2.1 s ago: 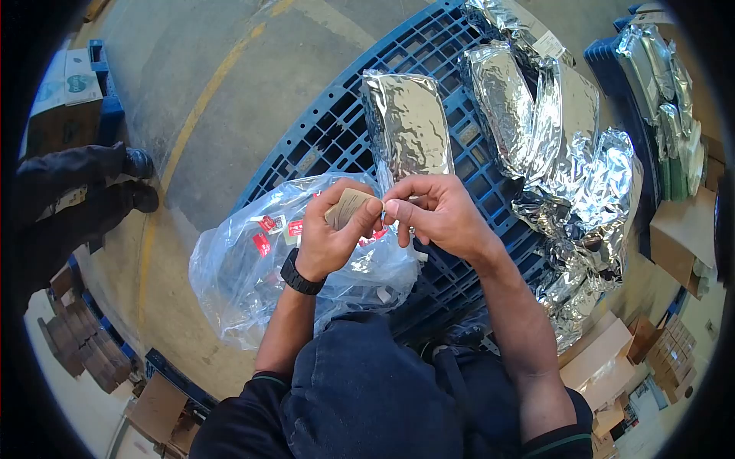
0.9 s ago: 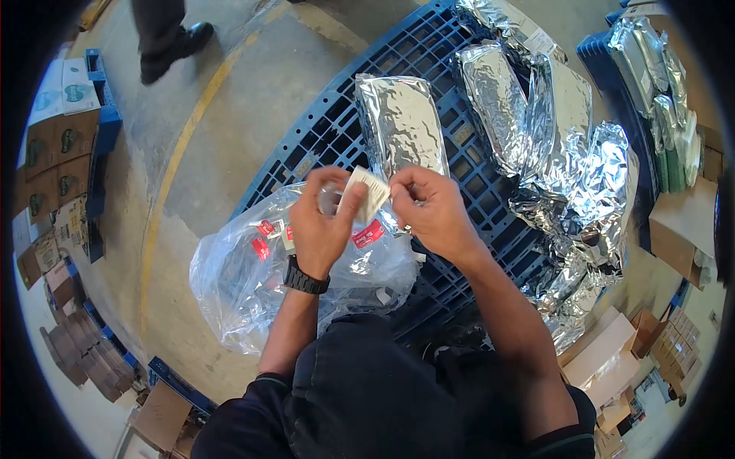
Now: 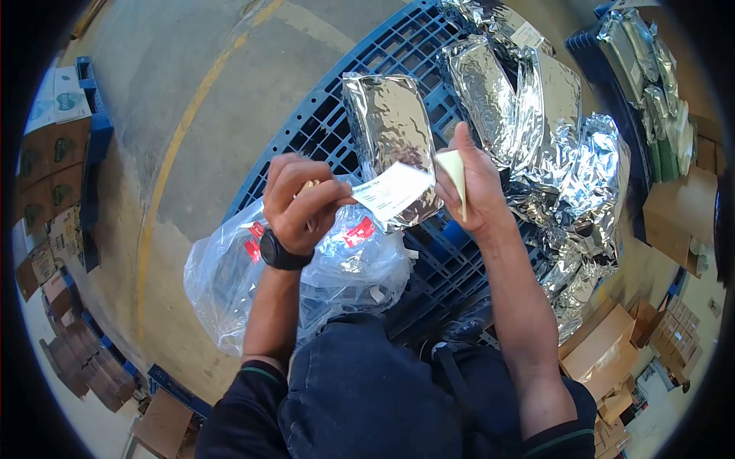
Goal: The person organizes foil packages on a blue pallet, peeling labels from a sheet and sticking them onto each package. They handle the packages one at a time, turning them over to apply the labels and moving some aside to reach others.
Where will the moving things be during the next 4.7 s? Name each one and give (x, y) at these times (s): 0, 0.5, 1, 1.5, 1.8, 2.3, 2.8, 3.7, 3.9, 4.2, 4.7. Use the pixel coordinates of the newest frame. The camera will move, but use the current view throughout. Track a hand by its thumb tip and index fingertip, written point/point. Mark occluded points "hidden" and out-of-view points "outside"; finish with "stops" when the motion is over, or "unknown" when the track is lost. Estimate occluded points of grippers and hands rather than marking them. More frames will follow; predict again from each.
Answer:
silver foil package: (390, 140) (390, 140) (395, 148) (387, 146) (396, 144) (309, 122) (356, 107) (469, 58) (468, 57) stops
silver foil package: (480, 98) (480, 98) (480, 98) (480, 98) (480, 98) (480, 98) (480, 98) (480, 98) (480, 98) (480, 98) (427, 249)
silver foil package: (528, 115) (528, 115) (528, 115) (536, 132) (539, 139) (442, 271) stops
silver foil package: (559, 106) (559, 106) (559, 106) (559, 106) (559, 106) (559, 106) (559, 106) (559, 106) (559, 106) (559, 106) (505, 185)
white printed label: (392, 190) (404, 129) (382, 116) (378, 120) (388, 114) (281, 101) (350, 75) (459, 35) (460, 30) stops
yellow backing paper: (452, 178) (448, 168) (429, 156) (494, 97) (563, 135) (541, 215) hidden hidden (545, 95) (553, 185) (530, 207)
bunch of yellow-backed labels: (310, 187) (347, 108) (340, 88) hidden hidden hidden hidden hidden hidden (440, 158) hidden
left hand: (358, 193)/(343, 183) (360, 122)/(380, 116) (347, 110)/(357, 104) (361, 131)/(336, 127) (384, 133)/(367, 124) (286, 122)/(280, 116) (337, 91)/(339, 91) (469, 56)/(445, 62) (468, 49)/(443, 53) (469, 172)/(459, 140) (413, 208)/(377, 176)
right hand: (468, 126)/(455, 150) (430, 116)/(422, 121) (413, 113)/(434, 115) (476, 79)/(506, 53) (537, 91)/(575, 71) (495, 199)/(481, 159) (485, 93)/(496, 67) (516, 59)/(541, 35) (519, 58)/(541, 37) (529, 133)/(555, 106) (519, 178)/(529, 150)

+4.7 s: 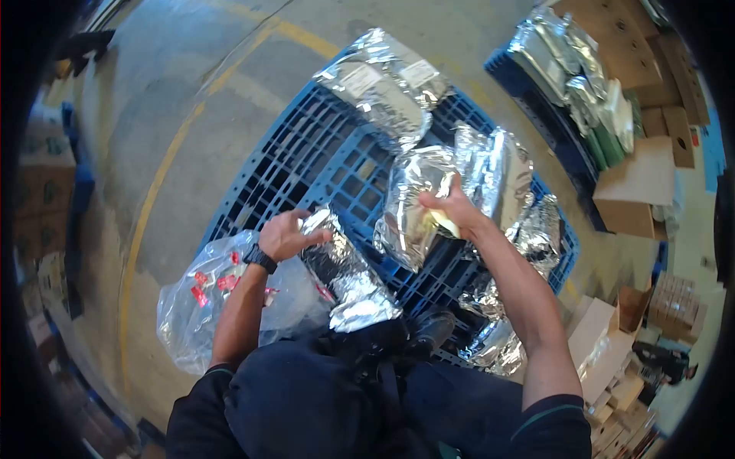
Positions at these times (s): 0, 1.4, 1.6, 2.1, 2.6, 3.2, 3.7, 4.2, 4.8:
silver foil package: (345, 270) (275, 188) (305, 160) (335, 148) stops
silver foil package: (373, 342) (373, 342) (373, 342) (373, 342) (373, 342) (371, 293) (367, 291) (380, 293) (380, 293)
silver foil package: (413, 207) (436, 183) (457, 190) (433, 217) (304, 191) stops
silver foil package: (508, 178) (508, 178) (508, 178) (508, 178) (508, 178) (508, 178) (508, 178) (502, 180) (540, 100)
silver foil package: (471, 161) (471, 161) (471, 161) (471, 161) (471, 161) (471, 161) (471, 161) (471, 161) (469, 205)
yellow backing paper: (443, 221) hidden hidden hidden (385, 231) (412, 314) (442, 274) (500, 211) (566, 160)
left hand: (330, 237)/(305, 217) (232, 182)/(225, 178) (263, 142)/(264, 140) (294, 156)/(270, 140) (270, 210)/(256, 201) (298, 225)/(286, 214) (347, 287)/(329, 259) (429, 210)/(414, 183) (465, 218)/(455, 171)
right hand: (421, 197)/(438, 172) (437, 204)/(408, 208) (457, 221)/(427, 221) (460, 225)/(430, 221) (358, 195)/(355, 176) (374, 297)/(382, 281) (413, 242)/(411, 237) (484, 185)/(524, 154) (546, 124)/(567, 76)

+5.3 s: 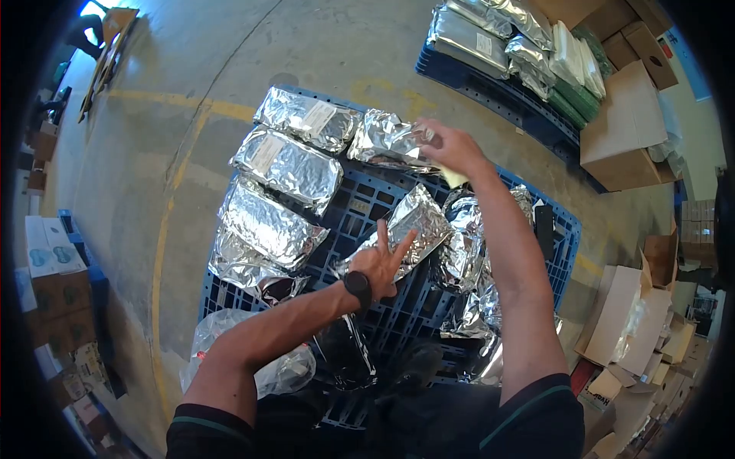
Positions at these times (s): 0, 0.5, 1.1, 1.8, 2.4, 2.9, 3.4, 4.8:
silver foil package: (396, 142) (420, 142) (420, 142) (416, 142) (403, 145) stops
silver foil package: (399, 235) (398, 229) (419, 244) (394, 205) stops
silver foil package: (462, 241) (462, 241) (462, 241) (462, 241) (462, 241) (462, 241) (451, 274) (358, 262)
yellow backing paper: (454, 176) (506, 220) (510, 242) (467, 185) (459, 191) (475, 212) (489, 258) hidden
left hand: (390, 292)/(409, 230) (391, 275)/(416, 219) (394, 274)/(454, 232) (377, 263)/(411, 253) (307, 206)/(312, 151) (333, 230)/(341, 203) (305, 342)/(359, 329) (308, 342)/(335, 307)
right hand: (423, 159)/(416, 129) (478, 197)/(482, 193) (485, 236)/(492, 230) (440, 160)/(452, 121) (434, 180)/(418, 132) (456, 170)/(464, 159) (452, 269)/(479, 256) (399, 299)/(369, 278)

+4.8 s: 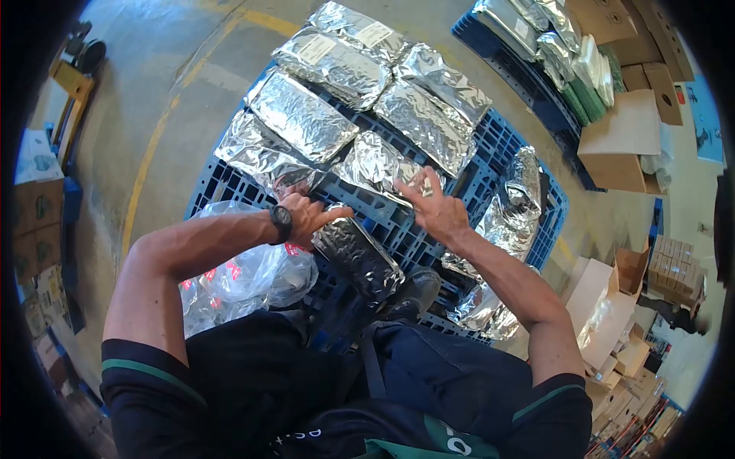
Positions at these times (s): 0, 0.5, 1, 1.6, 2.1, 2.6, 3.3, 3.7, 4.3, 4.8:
silver foil package: (357, 258) (368, 240) (374, 212) (366, 211) stops
silver foil package: (384, 169) (396, 167) (396, 159) stops
white printed label: hidden hidden hidden (340, 215) (354, 218) (353, 212) (354, 209) (358, 212) (350, 210) (339, 171)
yellow backing paper: hidden hidden (439, 231) (393, 273) (391, 272) (397, 273) (396, 268) (393, 264) (396, 268) (399, 249)
bunch of yellow-backed labels: hidden hidden hidden (325, 222) (344, 225) (341, 221) (341, 215) (346, 217) (340, 215) (301, 169)
left hand: (313, 248)/(353, 210) (316, 244)/(343, 202) (323, 214)/(334, 168) (355, 225)/(351, 227) (365, 225)/(353, 228) (364, 219)/(354, 220) (369, 213)/(357, 220) (370, 218)/(357, 222) (367, 218)/(353, 218) (326, 173)/(313, 158)
right hand: (419, 211)/(398, 182) (423, 210)/(426, 183) (420, 194)/(424, 189) (366, 225)/(357, 222) (367, 227)/(368, 226) (372, 223)/(365, 226) (373, 219)/(366, 220) (370, 224)/(377, 219) (372, 223)/(365, 225) (388, 203)/(385, 207)

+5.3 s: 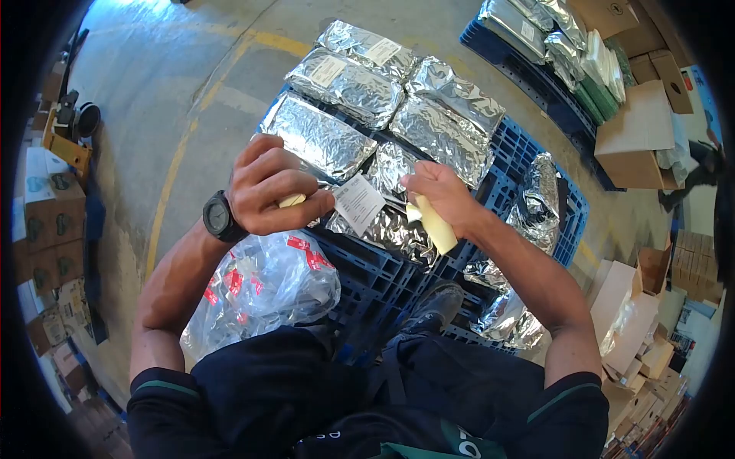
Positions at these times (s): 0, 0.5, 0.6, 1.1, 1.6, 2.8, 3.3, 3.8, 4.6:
white printed label: (358, 203) (343, 138) (349, 112) (328, 146) (336, 151) (337, 138) stops
white printed label: hidden hidden hidden hidden hidden hidden (349, 164) (356, 177) (357, 190)
yellow backing paper: (435, 225) (393, 174) (392, 170) (385, 194) (374, 171) (382, 173) (405, 220) (417, 227) (411, 239)
bunch of yellow-backed labels: (292, 201) (297, 170) (298, 166) (302, 151) (317, 142) hidden (338, 168) (348, 181) (348, 197)
left hand: (318, 196)/(330, 196) (295, 156)/(311, 146) (291, 144)/(293, 132) (319, 152)/(308, 153) (328, 148)/(318, 148) (322, 167)/(333, 154) (374, 173)/(363, 171) (373, 180)/(368, 176) (371, 200)/(368, 188)
right hand: (401, 173)/(411, 185) (360, 138)/(359, 140) (373, 123)/(365, 126) (358, 146)/(360, 140) (346, 142)/(354, 144) (352, 140)/(350, 131) (377, 173)/(372, 169) (383, 183)/(379, 184) (376, 201)/(375, 200)

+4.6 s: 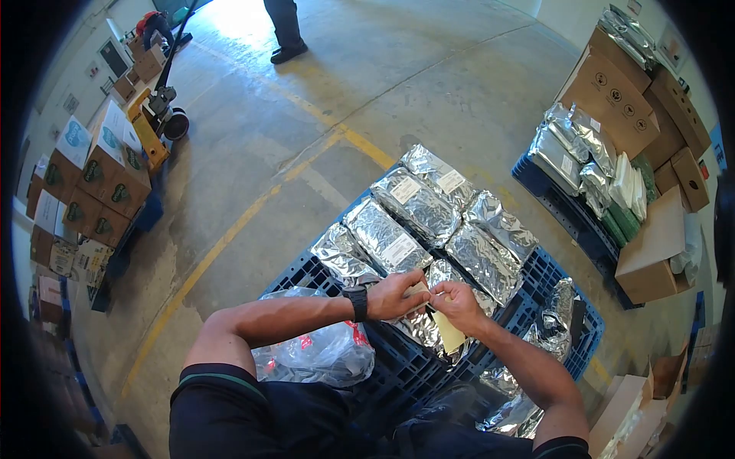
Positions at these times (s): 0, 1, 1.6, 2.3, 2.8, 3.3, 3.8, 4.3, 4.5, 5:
white printed label: (417, 288) (407, 288) (408, 288) (406, 289) (404, 285) (397, 269) (422, 318) (413, 319) (400, 283) (401, 251)
yellow backing paper: (448, 332) (442, 332) (443, 333) (438, 335) (434, 333) (456, 306) (458, 331) (450, 324) (434, 299) (425, 285)
bunch of yellow-backed labels: (410, 291) (401, 290) (401, 291) (399, 291) (396, 287) hidden hidden hidden hidden hidden
left hand: (427, 297)/(425, 289) (423, 296)/(415, 292) (422, 295)/(415, 291) (414, 300)/(407, 291) (411, 289)/(410, 276) (380, 275)/(380, 266) (392, 320)/(402, 327) (393, 292)/(404, 277) (375, 246)/(375, 225) (337, 292)/(369, 279)
right hand: (429, 299)/(427, 299) (423, 296)/(417, 300) (422, 297)/(417, 300) (422, 301)/(418, 302) (416, 295)/(413, 291) (469, 276)/(459, 282) (440, 295)/(437, 292) (402, 302)/(396, 294) (401, 267)/(403, 267) (417, 240)/(412, 243)

